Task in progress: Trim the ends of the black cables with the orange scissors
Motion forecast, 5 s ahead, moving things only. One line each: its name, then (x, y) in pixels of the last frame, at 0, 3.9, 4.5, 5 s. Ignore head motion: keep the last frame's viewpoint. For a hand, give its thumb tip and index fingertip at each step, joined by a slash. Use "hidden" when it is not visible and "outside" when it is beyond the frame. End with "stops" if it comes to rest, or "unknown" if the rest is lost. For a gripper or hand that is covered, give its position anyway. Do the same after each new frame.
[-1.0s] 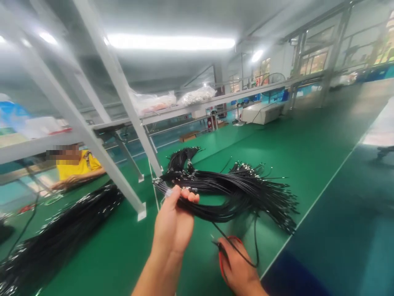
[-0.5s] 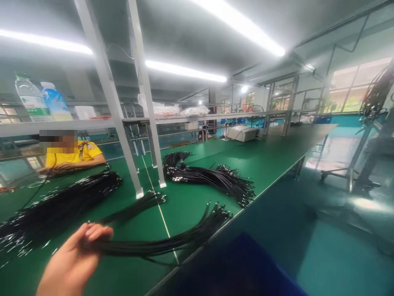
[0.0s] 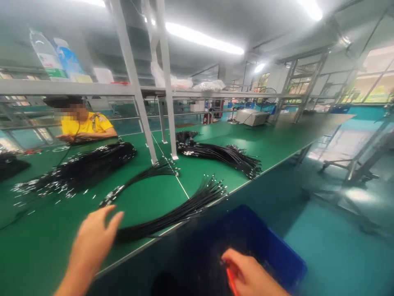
bundle of black cables: (120, 232) (127, 230) (138, 224) (135, 221)
orange scissors: (231, 278) (242, 172) stops
left hand: (131, 218)/(127, 213) (226, 252)/(222, 251) (222, 248)/(221, 247) (218, 244)/(218, 244)
right hand: (233, 277)/(221, 273) (221, 272)/(231, 283) (230, 268)/(243, 293) (227, 268)/(237, 293)

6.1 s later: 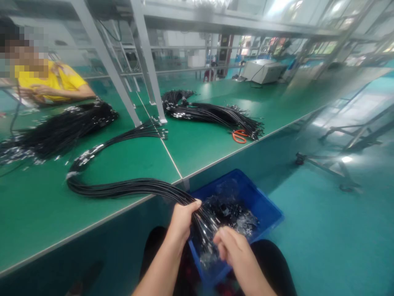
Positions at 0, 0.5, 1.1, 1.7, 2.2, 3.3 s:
left hand: (200, 200)/(201, 202) (200, 195)/(201, 195) (199, 193)/(199, 193) (201, 195)/(201, 196) (200, 193)/(200, 192) (195, 186)/(197, 189)
right hand: (218, 229)/(217, 248) (220, 231)/(224, 252) (215, 235)/(220, 255) (220, 234)/(217, 254) (218, 240)/(221, 260) (212, 242)/(214, 252)

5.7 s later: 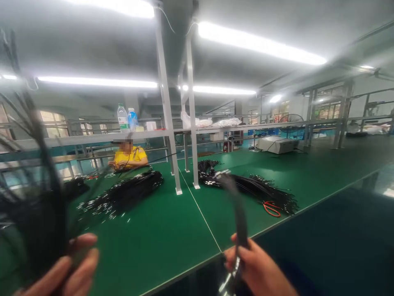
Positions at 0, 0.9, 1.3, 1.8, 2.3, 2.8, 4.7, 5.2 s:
bundle of black cables: (239, 234) (153, 293) (153, 274) (150, 270) (150, 272) (153, 266) (149, 262) (149, 261)
right hand: (239, 240)/(231, 234) (223, 284)/(211, 286) outside outside outside outside outside outside

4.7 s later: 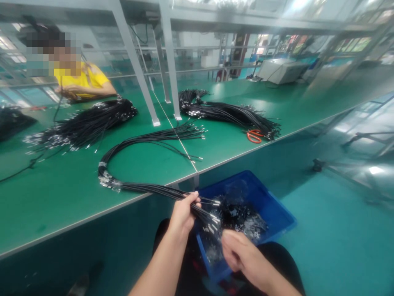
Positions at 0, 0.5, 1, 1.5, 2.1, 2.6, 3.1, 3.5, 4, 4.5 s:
bundle of black cables: (122, 186) (122, 186) (122, 185) (122, 185) (126, 184) (125, 182) (130, 182) (128, 185) (126, 184) (126, 189)
left hand: (189, 185)/(191, 183) (192, 185)/(194, 185) (191, 184)/(193, 183) (190, 183)/(192, 182) (193, 186)/(195, 186) (191, 181)/(193, 181) (191, 191)/(185, 193) (198, 189)/(194, 192) (191, 232)/(192, 228) (170, 188)/(169, 176)
right hand: (219, 230)/(231, 253) (212, 220)/(212, 240) (222, 229)/(229, 249) (201, 227)/(210, 241) (213, 206)/(205, 226) (231, 211)/(228, 222) (239, 199)/(235, 200) (211, 199)/(206, 192) (206, 200)/(202, 196) (219, 181)/(222, 175)

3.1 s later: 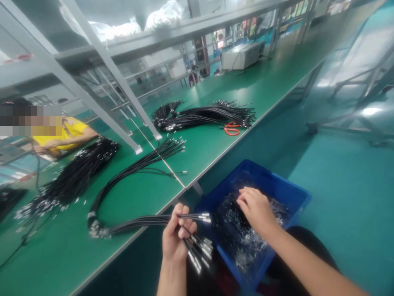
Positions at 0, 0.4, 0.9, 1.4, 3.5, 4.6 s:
bundle of black cables: (112, 230) (113, 232) (114, 230) (120, 232) (140, 188) (128, 192)
left hand: (180, 214)/(178, 216) (190, 206)/(188, 210) (197, 254)/(197, 249) (162, 216)/(157, 204) (167, 148)/(165, 146) (168, 149)/(167, 145)
right hand: (239, 199)/(235, 201) (203, 214)/(198, 207) (202, 215)/(197, 212) (210, 190)/(211, 182) (202, 149)/(200, 149) (227, 130)/(230, 137)

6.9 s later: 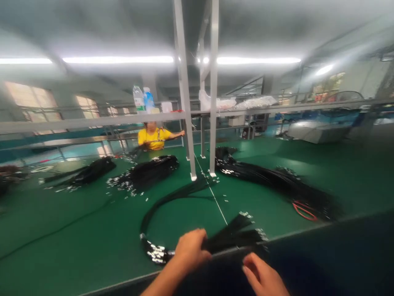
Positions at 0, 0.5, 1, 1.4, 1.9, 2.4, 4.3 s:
bundle of black cables: (165, 256) (173, 254) (173, 252) (173, 254) (176, 249) (176, 248) (181, 254)
left hand: (208, 259)/(207, 244) (215, 244)/(212, 241) (214, 237)/(212, 233) (211, 235)/(207, 234) (206, 232)/(205, 240) (205, 234)/(203, 242) outside
right hand: (242, 264)/(241, 270) (241, 262)/(230, 235) (236, 269)/(224, 238) (229, 273)/(218, 238) (283, 234)/(282, 227) (292, 205)/(294, 199) unknown

